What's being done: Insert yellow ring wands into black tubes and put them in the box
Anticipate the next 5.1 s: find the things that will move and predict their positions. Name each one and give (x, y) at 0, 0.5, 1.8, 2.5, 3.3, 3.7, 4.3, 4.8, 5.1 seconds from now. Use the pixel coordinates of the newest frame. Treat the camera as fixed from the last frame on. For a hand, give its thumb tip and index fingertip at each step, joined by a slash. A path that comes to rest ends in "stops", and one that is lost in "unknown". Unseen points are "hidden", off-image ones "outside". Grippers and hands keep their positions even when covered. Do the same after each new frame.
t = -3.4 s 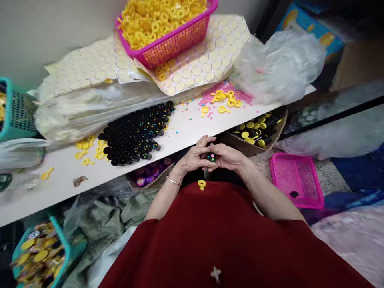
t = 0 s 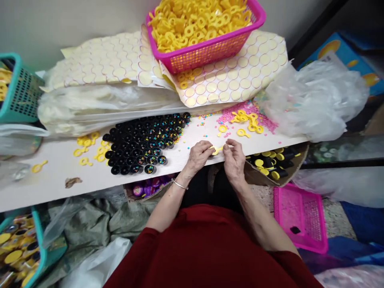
black tube with colored beads: (214, 153) (215, 153) (212, 158) (231, 184) (239, 197) (242, 198) hidden hidden hidden
yellow ring wand: (217, 150) (219, 150) (214, 157) (232, 181) (240, 194) (242, 196) (275, 153) hidden hidden
left hand: (215, 148)/(216, 149) (213, 145)/(215, 151) (222, 162)/(220, 155) (232, 185)/(234, 184) (237, 195)/(243, 191) (243, 205)/(246, 191) (214, 150)/(213, 148) (188, 120)/(184, 122) (190, 117)/(185, 119)
right hand: (223, 146)/(225, 140) (216, 143)/(215, 146) (221, 149)/(217, 147) (239, 186)/(225, 175) (244, 203)/(232, 180) (243, 193)/(233, 187) (271, 151)/(277, 146) (233, 131)/(233, 130) (218, 129)/(221, 127)

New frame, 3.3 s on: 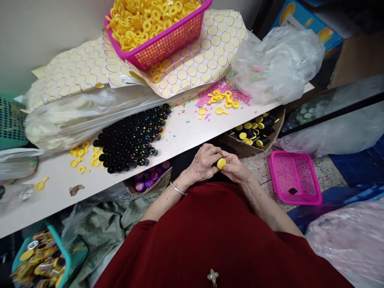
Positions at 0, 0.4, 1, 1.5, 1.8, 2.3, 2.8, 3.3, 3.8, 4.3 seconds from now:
yellow ring wand: (221, 163) (225, 165) (253, 124) hidden hidden hidden hidden hidden hidden hidden
black tube with colored beads: (166, 108) (166, 108) (166, 108) (166, 108) (165, 107) (176, 115) (186, 130) stops
yellow ring wand: (202, 112) (202, 112) (202, 112) (202, 112) (200, 112) (203, 125) (203, 131) (203, 131) (203, 131) hidden
left hand: (220, 165)/(225, 160) (228, 172)/(228, 160) (197, 133)/(195, 132) (167, 111)/(164, 113) (169, 107)/(165, 111) (179, 117)/(176, 115) (189, 132)/(186, 127) (191, 132)/(187, 127) stops
right hand: (222, 166)/(213, 153) (221, 160)/(216, 159) (249, 122)/(255, 117) (209, 112)/(210, 111) (197, 113)/(199, 111) (202, 126)/(200, 122) (202, 112)/(200, 115) (197, 116)/(194, 117) (194, 117)/(193, 119) (186, 126)/(186, 130)

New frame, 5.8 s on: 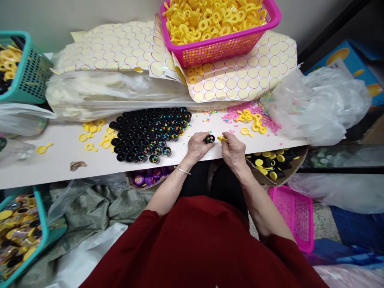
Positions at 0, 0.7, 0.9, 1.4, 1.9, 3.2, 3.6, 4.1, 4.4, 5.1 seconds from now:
black tube with colored beads: (209, 139) (211, 141) (212, 141) (222, 142) (230, 144) (230, 146) (231, 144) (232, 148) (236, 155) (245, 174)
yellow ring wand: (221, 138) (222, 140) (218, 139) (225, 139) (233, 141) (232, 143) (234, 141) (235, 146) (239, 154) (250, 184)
left hand: (213, 144)/(211, 135) (215, 144)/(213, 139) (216, 144)/(214, 142) (223, 145)/(223, 143) (234, 137)/(234, 140) (234, 138)/(233, 141) (235, 136)/(233, 141) (240, 155)/(237, 144) (244, 163)/(241, 154) (251, 184)/(248, 185)
right hand: (224, 141)/(221, 135) (218, 141)/(221, 138) (217, 142)/(217, 136) (225, 143)/(222, 138) (231, 142)/(230, 139) (233, 135)/(234, 140) (241, 135)/(236, 140) (250, 146)/(242, 146) (243, 164)/(246, 157) (246, 190)/(243, 174)

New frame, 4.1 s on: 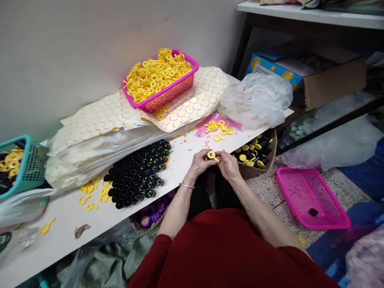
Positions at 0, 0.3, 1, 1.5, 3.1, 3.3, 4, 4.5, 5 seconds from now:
black tube with colored beads: (210, 158) (214, 162) (226, 175) (236, 186) (269, 145) (272, 140) hidden hidden hidden
yellow ring wand: (211, 155) (216, 160) (234, 182) (236, 183) (266, 146) (270, 140) hidden hidden hidden
black tube with colored beads: hidden hidden hidden hidden hidden (165, 144) (171, 144) (201, 152) (204, 152)
left hand: (218, 161)/(213, 152) (222, 166)/(219, 160) (234, 182)/(235, 184) (241, 188)/(240, 184) (196, 156)/(195, 157) (174, 147)/(173, 148) (174, 146)/(172, 147) (201, 153)/(201, 152) (208, 155)/(206, 151)
right hand: (220, 151)/(216, 153) (221, 167)/(222, 161) (232, 189)/(225, 176) (243, 185)/(227, 177) (257, 142)/(263, 140) (261, 138)/(264, 137) (209, 142)/(209, 141) (214, 147)/(213, 149) (214, 147)/(212, 149)

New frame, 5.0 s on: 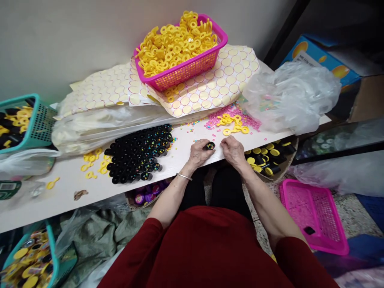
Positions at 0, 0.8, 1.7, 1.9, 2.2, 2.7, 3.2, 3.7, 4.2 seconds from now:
yellow ring wand: (227, 132) (227, 132) (226, 134) (224, 140) (222, 144) (211, 145) (214, 145) (211, 148) (210, 147)
left hand: (213, 150)/(212, 144) (211, 149)/(213, 147) (213, 150)/(211, 147) (213, 150)/(212, 147) (214, 150)/(212, 147) (212, 149)/(212, 146) (208, 142)/(212, 145) (211, 141)/(213, 144) (210, 138)/(211, 145)
right hand: (222, 143)/(219, 143) (211, 143)/(210, 148) (225, 136)/(224, 136) (223, 140)/(223, 140) (219, 147)/(221, 144) (210, 148)/(210, 144) (207, 147)/(209, 143) (212, 138)/(211, 143) (211, 138)/(211, 143)

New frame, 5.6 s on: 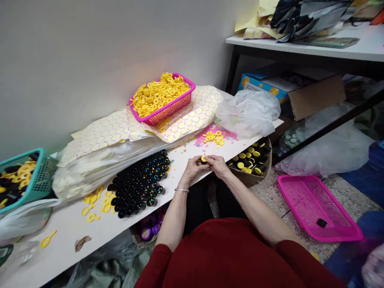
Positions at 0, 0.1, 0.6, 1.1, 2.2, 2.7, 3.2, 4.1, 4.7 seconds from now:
black tube with colored beads: (203, 162) (203, 164) (211, 177) (225, 189) (243, 173) hidden hidden hidden hidden
yellow ring wand: (204, 158) (203, 161) (212, 175) (225, 186) (242, 170) hidden hidden hidden hidden
yellow ring wand: hidden hidden hidden hidden hidden (221, 143) (215, 140) (215, 159) (214, 156)
left hand: (210, 163)/(208, 159) (211, 166)/(207, 160) (220, 181)/(217, 174) (227, 190)/(225, 189) (225, 177)/(222, 169) (181, 155)/(180, 155) (173, 159)/(174, 157) (171, 161)/(172, 157) (168, 164)/(171, 162)
right hand: (204, 156)/(204, 158) (206, 158)/(203, 160) (226, 185)/(216, 169) (224, 195)/(215, 178) (237, 170)/(238, 162) (234, 142)/(235, 141) (215, 145)/(214, 146) (214, 162)/(211, 156) (214, 159)/(213, 156)

